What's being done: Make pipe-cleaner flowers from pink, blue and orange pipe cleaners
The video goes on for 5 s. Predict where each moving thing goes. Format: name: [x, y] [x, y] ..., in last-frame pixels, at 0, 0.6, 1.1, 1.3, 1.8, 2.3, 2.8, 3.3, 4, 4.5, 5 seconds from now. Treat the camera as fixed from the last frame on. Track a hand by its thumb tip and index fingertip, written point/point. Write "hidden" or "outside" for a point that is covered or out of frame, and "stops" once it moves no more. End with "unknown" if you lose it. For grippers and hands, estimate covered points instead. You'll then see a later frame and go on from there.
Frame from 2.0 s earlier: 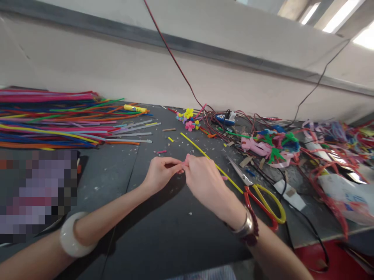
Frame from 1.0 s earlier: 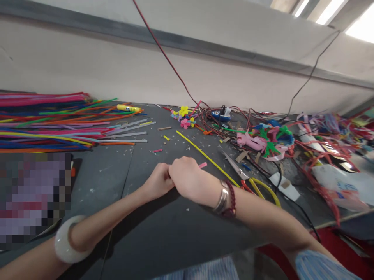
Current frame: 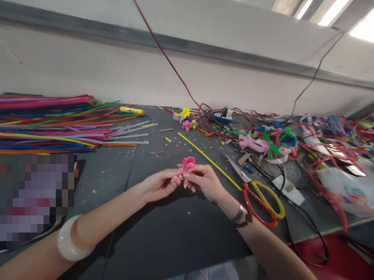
left hand: [180, 172]/[183, 173] [186, 170]/[186, 173] [187, 172]/[188, 169] [187, 172]/[189, 169] [188, 173]/[189, 171] [186, 168]/[188, 167] [184, 166]/[186, 166] [183, 168]/[187, 163] [186, 169]/[187, 166] [186, 170]/[186, 173] [187, 175]/[185, 179]
right hand: [184, 175]/[183, 179] [186, 171]/[184, 175] [188, 170]/[187, 174] [189, 171]/[186, 175] [189, 171]/[186, 177] [188, 169]/[186, 173] [188, 170]/[186, 170] [188, 169]/[185, 168] [188, 169]/[184, 172] [188, 168]/[185, 171] [186, 174]/[182, 178]

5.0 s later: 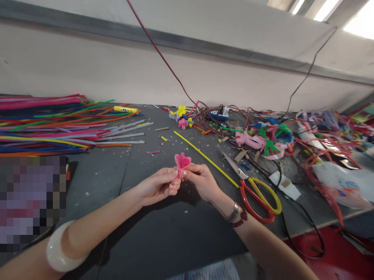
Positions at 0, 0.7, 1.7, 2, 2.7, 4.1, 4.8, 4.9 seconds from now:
pink pipe-cleaner flower: [182, 163] [182, 158] [179, 162] [176, 160] [173, 160] stops
left hand: [182, 174]/[180, 178] [184, 171]/[185, 170] [184, 171]/[184, 168] [180, 165]/[181, 166] [178, 162]/[177, 161] [176, 162]/[175, 163] [180, 164]/[179, 165] [180, 163]/[179, 164]
right hand: [181, 173]/[178, 177] [185, 166]/[182, 166] [183, 169]/[181, 170] [184, 168]/[181, 172] [179, 171]/[176, 175] [173, 178]/[171, 182] [179, 171]/[178, 176] [180, 170]/[180, 177]

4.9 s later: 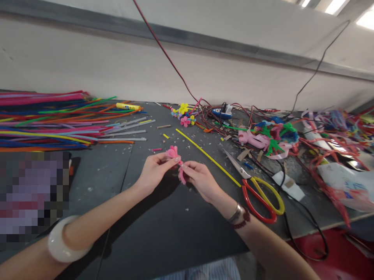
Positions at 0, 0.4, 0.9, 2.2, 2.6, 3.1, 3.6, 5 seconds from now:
pink pipe-cleaner flower: [174, 156] [173, 157] [174, 157] [173, 155] [178, 162] [181, 165] [183, 165] [185, 171]
left hand: [181, 160]/[180, 162] [180, 159]/[179, 159] [181, 163]/[181, 164] [179, 160]/[179, 161] [183, 166]/[180, 166] [180, 166]/[182, 164] [181, 168]/[186, 165] [186, 175]/[189, 181]
right hand: [181, 167]/[182, 175] [184, 170]/[180, 166] [185, 164]/[183, 172] [183, 168]/[178, 173] [189, 163]/[186, 165] [187, 167]/[182, 169] [188, 164]/[183, 168] [192, 167]/[192, 177]

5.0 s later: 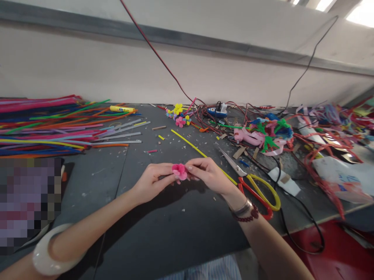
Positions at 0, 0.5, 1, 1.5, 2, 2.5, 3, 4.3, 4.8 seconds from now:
pink pipe-cleaner flower: [179, 172] [181, 164] [182, 168] [181, 163] [175, 164] [177, 165] [177, 167] [179, 171] [181, 168]
left hand: [180, 176]/[184, 182] [177, 169]/[180, 168] [178, 173]/[181, 174] [176, 168]/[180, 165] [176, 165]/[176, 160] [179, 168]/[179, 165] [179, 165]/[180, 164] [181, 172]/[182, 175] [181, 168]/[184, 171]
right hand: [186, 167]/[185, 178] [186, 162]/[182, 164] [185, 166]/[184, 170] [186, 164]/[187, 168] [180, 167]/[178, 168] [181, 167]/[179, 165] [183, 166]/[178, 166] [182, 165]/[180, 170] [183, 161]/[179, 164]

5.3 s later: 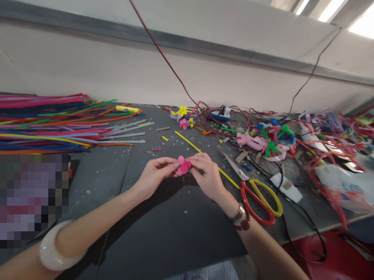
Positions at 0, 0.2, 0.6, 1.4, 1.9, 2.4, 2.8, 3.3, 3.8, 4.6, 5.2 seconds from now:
pink pipe-cleaner flower: [183, 166] [183, 165] [183, 166] [183, 166] [184, 166] [185, 166] [185, 166] [186, 167] [185, 167] [185, 173] [188, 180]
left hand: [181, 165]/[182, 164] [180, 165]/[182, 161] [179, 166]/[181, 158] [181, 169]/[181, 169] [182, 170]/[181, 177] [183, 174]/[185, 178] [185, 174]/[184, 179] [181, 172]/[184, 163] [181, 173]/[184, 170] [184, 177]/[185, 182] [188, 185]/[193, 190]
right hand: [191, 166]/[181, 163] [186, 170]/[180, 169] [188, 170]/[182, 171] [188, 170]/[181, 168] [187, 171]/[183, 172] [188, 169]/[185, 167] [188, 171]/[185, 178] [187, 171]/[182, 171] [193, 163]/[187, 168] [194, 161]/[194, 174] [192, 167]/[196, 181]

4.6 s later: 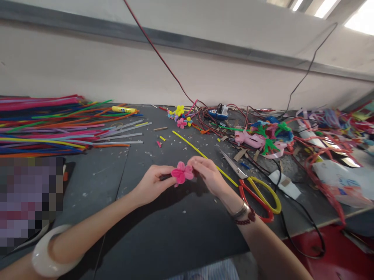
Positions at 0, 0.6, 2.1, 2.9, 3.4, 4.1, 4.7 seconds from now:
pink pipe-cleaner flower: [182, 173] [186, 180] [178, 170] [178, 167] [174, 169] [177, 168] [188, 108]
left hand: [182, 177]/[183, 182] [186, 185]/[191, 190] [180, 175]/[182, 176] [178, 172]/[179, 171] [176, 171]/[177, 168] [180, 177]/[179, 169] [182, 179]/[183, 164]
right hand: [191, 160]/[192, 174] [189, 166]/[194, 181] [186, 167]/[185, 175] [184, 170]/[184, 177] [181, 174]/[176, 166] [181, 172]/[177, 176] [194, 111]/[188, 109]

